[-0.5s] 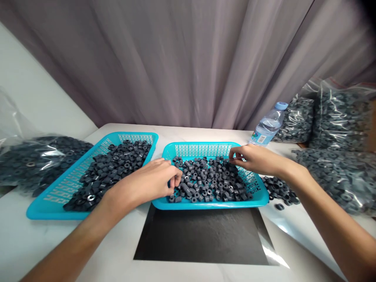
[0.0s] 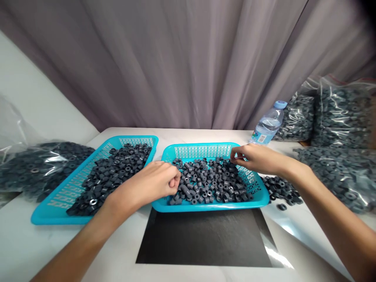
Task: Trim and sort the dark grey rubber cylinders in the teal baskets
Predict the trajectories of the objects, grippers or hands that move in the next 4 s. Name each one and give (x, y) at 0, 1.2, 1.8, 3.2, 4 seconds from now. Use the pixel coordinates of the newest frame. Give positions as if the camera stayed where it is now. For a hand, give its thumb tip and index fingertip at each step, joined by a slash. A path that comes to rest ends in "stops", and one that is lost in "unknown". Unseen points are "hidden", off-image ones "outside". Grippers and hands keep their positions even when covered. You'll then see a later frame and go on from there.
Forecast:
dark grey rubber cylinder: hidden (192, 178) (131, 140) hidden hidden
left hand: (170, 185)/(170, 191) (194, 179)/(198, 168) (133, 141)/(135, 139) (193, 169)/(196, 170) (193, 167)/(195, 167)

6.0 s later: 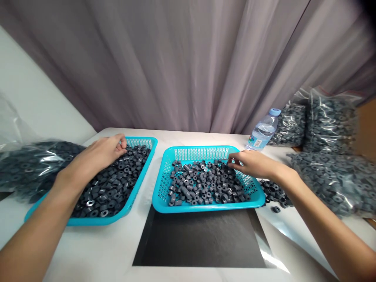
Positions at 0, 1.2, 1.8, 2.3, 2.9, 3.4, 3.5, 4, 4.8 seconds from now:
teal plastic basket: (207, 179) (207, 179) (207, 179) (207, 179) (207, 179) (208, 185) stops

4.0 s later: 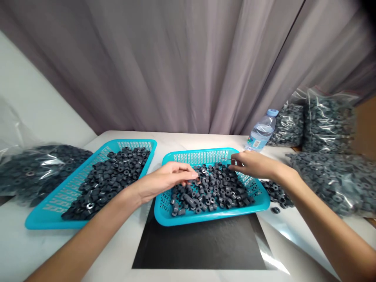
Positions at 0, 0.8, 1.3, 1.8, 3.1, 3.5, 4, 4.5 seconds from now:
thread snips: hidden hidden (219, 164) (219, 160) (217, 166) (194, 208) (200, 187) (207, 176)
left hand: (197, 174)/(196, 181) (143, 139)/(145, 140) (209, 177)/(206, 166) (205, 174)/(205, 166) (168, 157)/(165, 157) (127, 169)/(124, 170) (167, 201)/(179, 185) (180, 188)/(184, 181)
right hand: (231, 167)/(234, 168) (234, 167)/(233, 169) (207, 172)/(207, 171) (210, 168)/(209, 168) (199, 172)/(201, 174) (190, 208)/(180, 224) (185, 191)/(170, 198) (191, 177)/(176, 185)

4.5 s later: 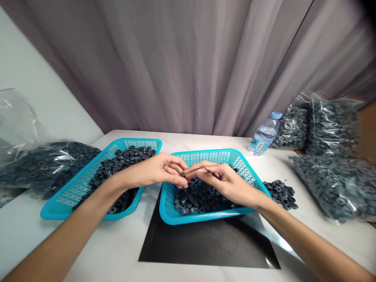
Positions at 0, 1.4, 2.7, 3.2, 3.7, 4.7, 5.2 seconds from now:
thread snips: (213, 173) (204, 181) (215, 167) (231, 153) (223, 162) (213, 165) (213, 159)
dark grey rubber cylinder: (184, 175) (183, 180) (202, 175) (173, 159) hidden hidden hidden
left hand: (187, 184)/(190, 178) (178, 183)/(187, 179) (203, 176)/(203, 174) (177, 160)/(173, 162) (137, 140)/(135, 139) (212, 161)/(210, 162) (206, 155)/(205, 158)
right hand: (198, 173)/(183, 180) (191, 187)/(191, 180) (202, 171)/(202, 181) (220, 158)/(223, 166) (219, 162)/(214, 164) (215, 168)/(211, 170) (217, 163)/(218, 170)

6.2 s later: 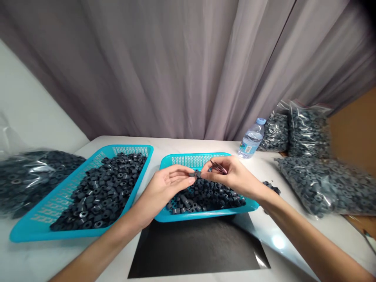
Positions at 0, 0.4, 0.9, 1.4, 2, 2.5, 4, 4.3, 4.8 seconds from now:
thread snips: (218, 167) (226, 162) (222, 164) (218, 170) (209, 175) (205, 182) (210, 163) (211, 163) (211, 167)
dark grey rubber cylinder: (197, 174) (200, 175) (200, 178) (195, 176) (151, 160) hidden hidden hidden hidden
left hand: (196, 178)/(194, 174) (199, 181)/(197, 174) (201, 181)/(201, 174) (193, 174)/(196, 174) (154, 162)/(147, 161) (130, 160)/(121, 159) (197, 175)/(196, 169) (193, 169)/(194, 169) (194, 174)/(195, 176)
right hand: (200, 177)/(203, 179) (205, 174)/(206, 166) (202, 176)/(202, 170) (200, 176)/(200, 173) (202, 172)/(200, 178) (201, 178)/(199, 182) (200, 168)/(202, 173) (200, 169)/(204, 175) (196, 174)/(198, 175)

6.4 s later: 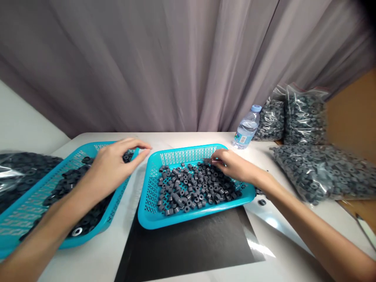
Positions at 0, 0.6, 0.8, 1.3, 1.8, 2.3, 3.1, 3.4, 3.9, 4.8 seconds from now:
thread snips: (215, 160) (222, 154) (213, 150) (221, 156) (222, 159) (224, 150) (223, 147) (217, 151) (216, 150) (212, 154)
dark grey rubber cylinder: hidden hidden hidden hidden hidden (208, 157) (207, 156) (202, 160) (197, 160) (194, 162)
left hand: (151, 149)/(151, 151) (184, 162)/(183, 165) (205, 167)/(202, 161) (198, 161)/(194, 164) (187, 161)/(190, 161) (190, 157)/(201, 162) (126, 138)/(122, 146) (141, 143)/(139, 144) (196, 165)/(197, 161) (192, 167)/(197, 161)
right hand: (214, 162)/(213, 167) (216, 157)/(210, 160) (210, 156)/(203, 159) (222, 157)/(218, 159) (224, 162)/(216, 162) (212, 157)/(209, 156) (211, 156)/(211, 157) (206, 158)/(206, 160) (200, 159)/(202, 163) (197, 165)/(200, 161)

